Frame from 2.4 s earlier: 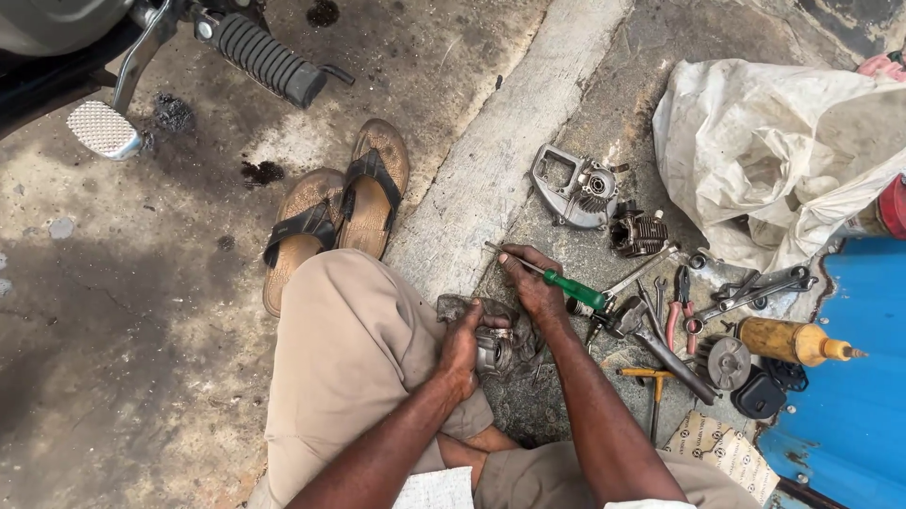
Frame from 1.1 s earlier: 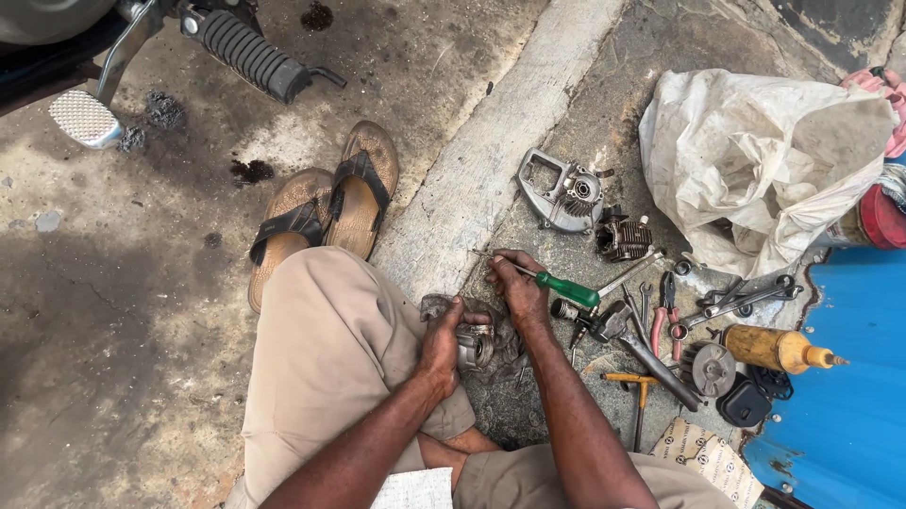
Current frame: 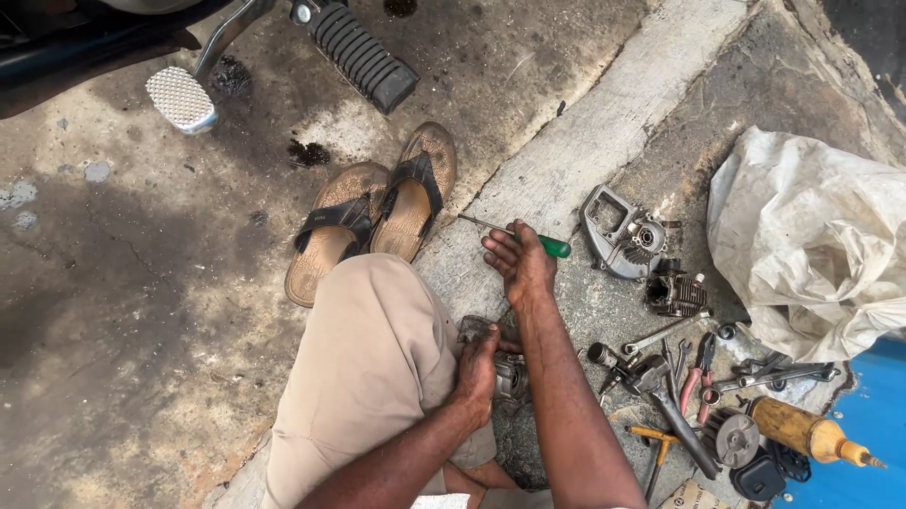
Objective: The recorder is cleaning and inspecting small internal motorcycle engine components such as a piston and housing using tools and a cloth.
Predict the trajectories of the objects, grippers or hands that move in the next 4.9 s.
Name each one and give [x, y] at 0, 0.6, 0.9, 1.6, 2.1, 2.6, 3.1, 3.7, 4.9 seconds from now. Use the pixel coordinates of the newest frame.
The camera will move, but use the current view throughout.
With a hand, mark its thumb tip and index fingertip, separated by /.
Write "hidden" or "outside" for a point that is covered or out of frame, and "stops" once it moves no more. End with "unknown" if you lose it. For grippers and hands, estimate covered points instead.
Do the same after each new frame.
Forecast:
green-handled screwdriver: [515, 236] [508, 233] [507, 233] [620, 394] [613, 413] outside outside outside outside
small round metal bearing housing: [505, 375] [503, 370] [504, 367] [507, 362] [515, 361] [550, 410] outside outside outside
left hand: [493, 325]/[516, 351] [486, 321]/[509, 345] [485, 322]/[512, 344] [487, 315]/[517, 338] [513, 308]/[527, 338] [536, 328]/[579, 383] [627, 447]/[662, 502] [630, 471]/[634, 508] outside
right hand: [519, 227]/[512, 227] [505, 221]/[504, 224] [495, 237]/[501, 227] [616, 390]/[611, 379] [626, 409]/[618, 404] outside outside outside outside

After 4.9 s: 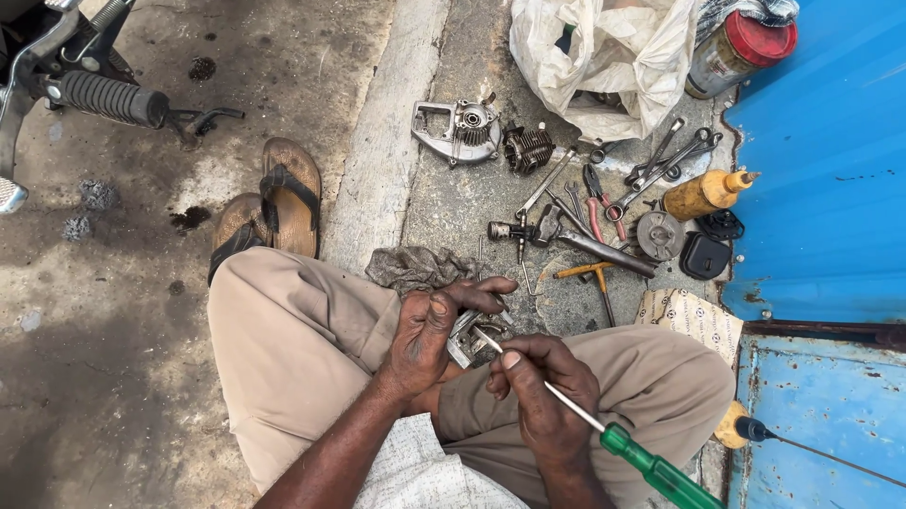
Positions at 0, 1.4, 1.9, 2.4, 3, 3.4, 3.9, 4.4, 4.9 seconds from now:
green-handled screwdriver: [597, 426] [566, 434] [570, 436] [557, 427] [547, 432] [541, 431] [536, 434] [536, 443] [546, 450]
small round metal bearing housing: [477, 336] [470, 338] [465, 337] [461, 342] [449, 348] [447, 347] [450, 340] [459, 345] [460, 351]
left hand: [439, 298]/[496, 309] [428, 281]/[484, 313] [422, 281]/[479, 311] [405, 273]/[469, 312] [396, 273]/[459, 319] [397, 273]/[459, 322] [399, 275]/[460, 317] [404, 283]/[466, 325] [405, 281]/[470, 322]
right hand: [525, 356]/[517, 345] [513, 351]/[513, 345] [527, 348]/[527, 341] [490, 346]/[490, 342] [464, 361]/[464, 349] [459, 368]/[458, 355] [458, 368]/[459, 359] [461, 372]/[461, 361] [471, 370]/[469, 359]

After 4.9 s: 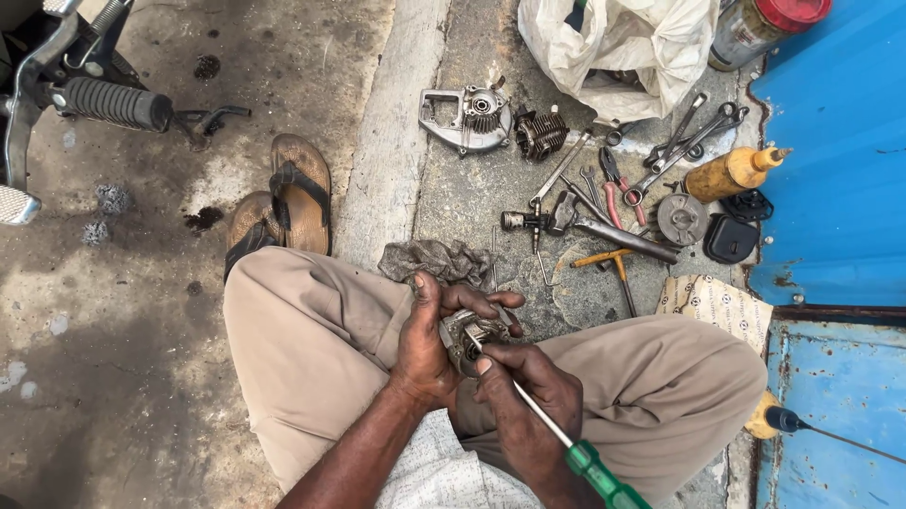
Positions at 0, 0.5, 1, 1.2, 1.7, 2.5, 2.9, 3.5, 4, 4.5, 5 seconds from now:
green-handled screwdriver: [563, 440] [563, 428] [572, 427] [568, 438] [553, 429] [550, 435] [616, 360] [521, 228] stops
small round metal bearing housing: [471, 339] [468, 329] [462, 337] [460, 337] [461, 328] [460, 334] [456, 309] [402, 278] [415, 279] [437, 309] [450, 294]
dirty grey rag: [436, 262] [436, 262] [436, 262] [436, 262] [436, 262] [436, 262] [436, 262] [436, 262] [497, 246] [458, 279] [469, 294]
left hand: [413, 269]/[481, 309] [415, 269]/[480, 307] [402, 266]/[470, 309] [400, 263]/[466, 303] [404, 267]/[472, 308] [405, 266]/[467, 306] [389, 251]/[459, 273] [346, 229]/[410, 233] [375, 229]/[430, 231] [433, 257]/[450, 265] [444, 247]/[454, 241]
right hand: [483, 359]/[481, 347] [491, 350]/[492, 339] [475, 362]/[472, 353] [473, 371]/[471, 362] [473, 356]/[472, 347] [466, 360]/[467, 347] [539, 308]/[535, 302] [494, 286]/[516, 262] [448, 292]/[444, 276] [457, 309]/[446, 285] [460, 285]/[453, 259]

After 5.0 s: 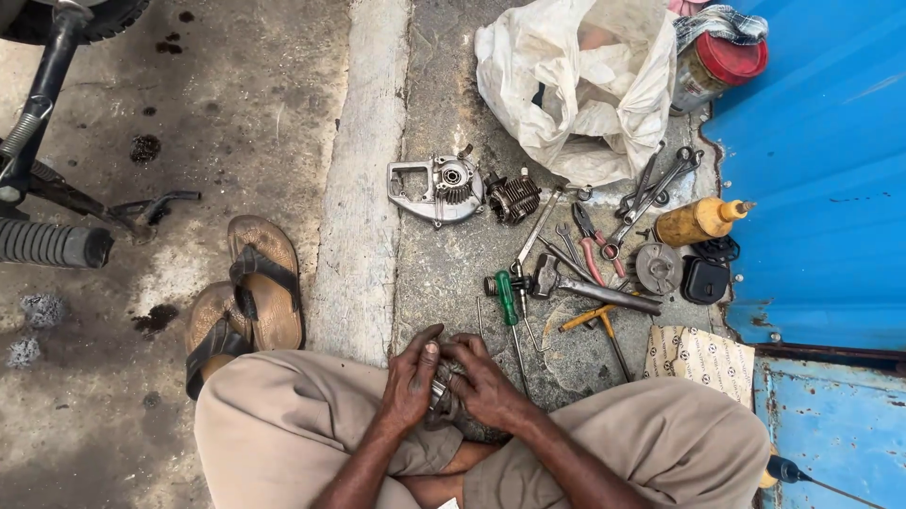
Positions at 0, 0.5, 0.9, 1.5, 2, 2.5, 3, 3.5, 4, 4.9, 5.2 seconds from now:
small round metal bearing housing: [440, 389] [421, 367] [419, 357] [416, 352] [412, 355] [426, 353] [443, 352] [429, 365] stops
dirty grey rag: [464, 406] [458, 360] [426, 341] [413, 333] [473, 351] [427, 332] [442, 346] [454, 359] [457, 329] [423, 366] [427, 369]
left hand: [431, 342]/[438, 326] [392, 325]/[428, 317] [391, 327]/[419, 309] [389, 316]/[413, 304] [379, 312]/[402, 300] [412, 322]/[419, 303] [431, 335]/[431, 311] [412, 327]/[412, 290] [395, 328]/[407, 289] [398, 335]/[418, 300] [411, 328]/[425, 308]
right hand: [449, 377]/[440, 349] [479, 317]/[485, 304] [421, 374]/[420, 354] [426, 339]/[432, 320] [502, 325]/[498, 315] [443, 342]/[438, 320] [439, 332]/[445, 322] [459, 345]/[459, 329] [464, 315]/[455, 310] [426, 369]/[431, 334] [435, 389]/[423, 356]

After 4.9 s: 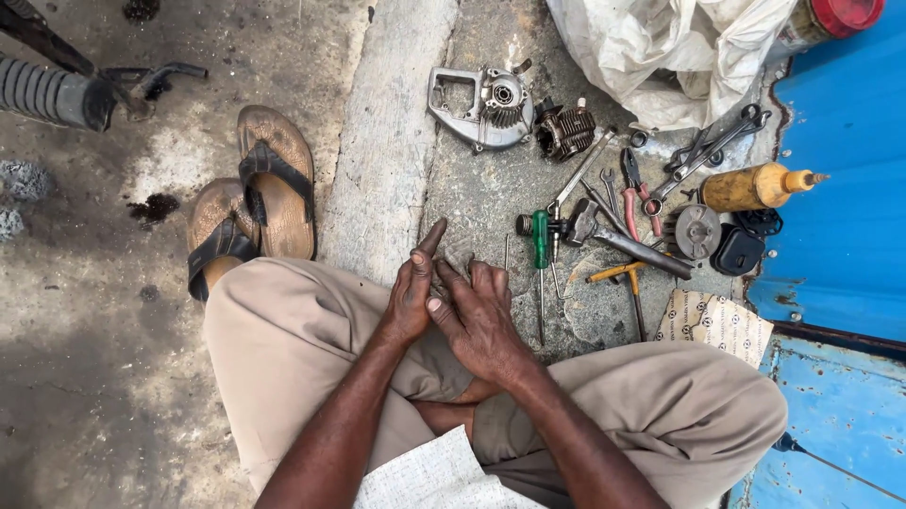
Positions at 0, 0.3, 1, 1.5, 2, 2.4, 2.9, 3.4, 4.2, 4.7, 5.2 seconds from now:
small round metal bearing housing: [446, 291] [446, 292] [437, 288] [424, 273] [432, 286] [458, 326] [447, 309] [372, 340] [396, 291] [469, 305] [490, 319]
dirty grey rag: [450, 287] [453, 288] [451, 274] [498, 318] [488, 286] [501, 345] [522, 346] [426, 360] [442, 320] [482, 315] [521, 325]
left hand: [418, 251]/[438, 216] [429, 246]/[442, 227] [417, 234]/[450, 244] [385, 222]/[420, 216] [397, 248]/[426, 224] [404, 292]/[451, 244] [371, 267]/[443, 252] [354, 298]/[372, 281] [373, 260]/[384, 252] [459, 265]/[464, 270] [473, 268]/[472, 279]
right hand: [444, 290]/[451, 254] [451, 312]/[442, 277] [457, 306]/[451, 272] [502, 335]/[489, 305] [482, 309]/[481, 276] [476, 358]/[505, 308] [481, 381]/[499, 336] [430, 417]/[425, 316] [432, 371]/[429, 339] [496, 240]/[477, 228] [518, 294]/[506, 270]

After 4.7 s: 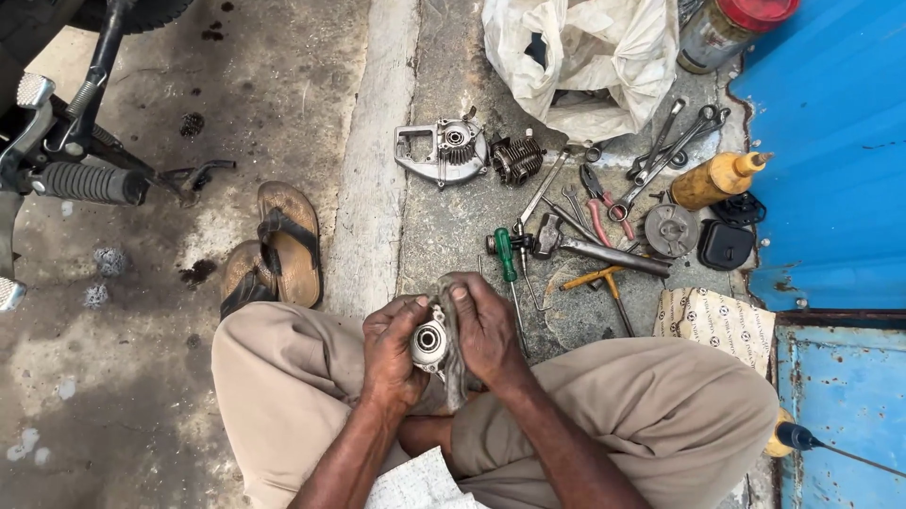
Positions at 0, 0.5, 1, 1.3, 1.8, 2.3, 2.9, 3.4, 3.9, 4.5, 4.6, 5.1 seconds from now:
small round metal bearing housing: [430, 341] [445, 351] [453, 336] [450, 315] [449, 309] [461, 313] [449, 287] [428, 227] stops
dirty grey rag: [454, 353] [479, 356] [507, 318] [466, 356] [473, 351] [473, 350] [470, 354] [518, 302] [509, 276] [518, 275] [519, 281] [540, 295]
large silver finned engine housing: [440, 150] [440, 150] [440, 150] [440, 150] [440, 150] [440, 150] [440, 150] [440, 150] [439, 134] [438, 292] [440, 311] [431, 313]
left hand: [428, 309]/[435, 313] [439, 310]/[439, 320] [438, 290]/[444, 299] [433, 288]/[438, 288] [415, 276]/[435, 276] [441, 305]/[460, 279] [448, 304]/[449, 260] [430, 202]/[405, 191] [415, 135]/[406, 129] [405, 257]/[424, 276] [413, 271]/[427, 293] [425, 303]/[444, 284]
right hand: [457, 284]/[445, 277] [471, 327]/[463, 308] [503, 312]/[502, 285] [477, 385]/[475, 345] [487, 374]/[479, 354] [477, 338]/[463, 305] [490, 314]/[469, 311] [552, 289]/[543, 285] [537, 265]/[528, 255] [527, 322]/[525, 283] [522, 338]/[497, 310] [545, 314]/[544, 277]

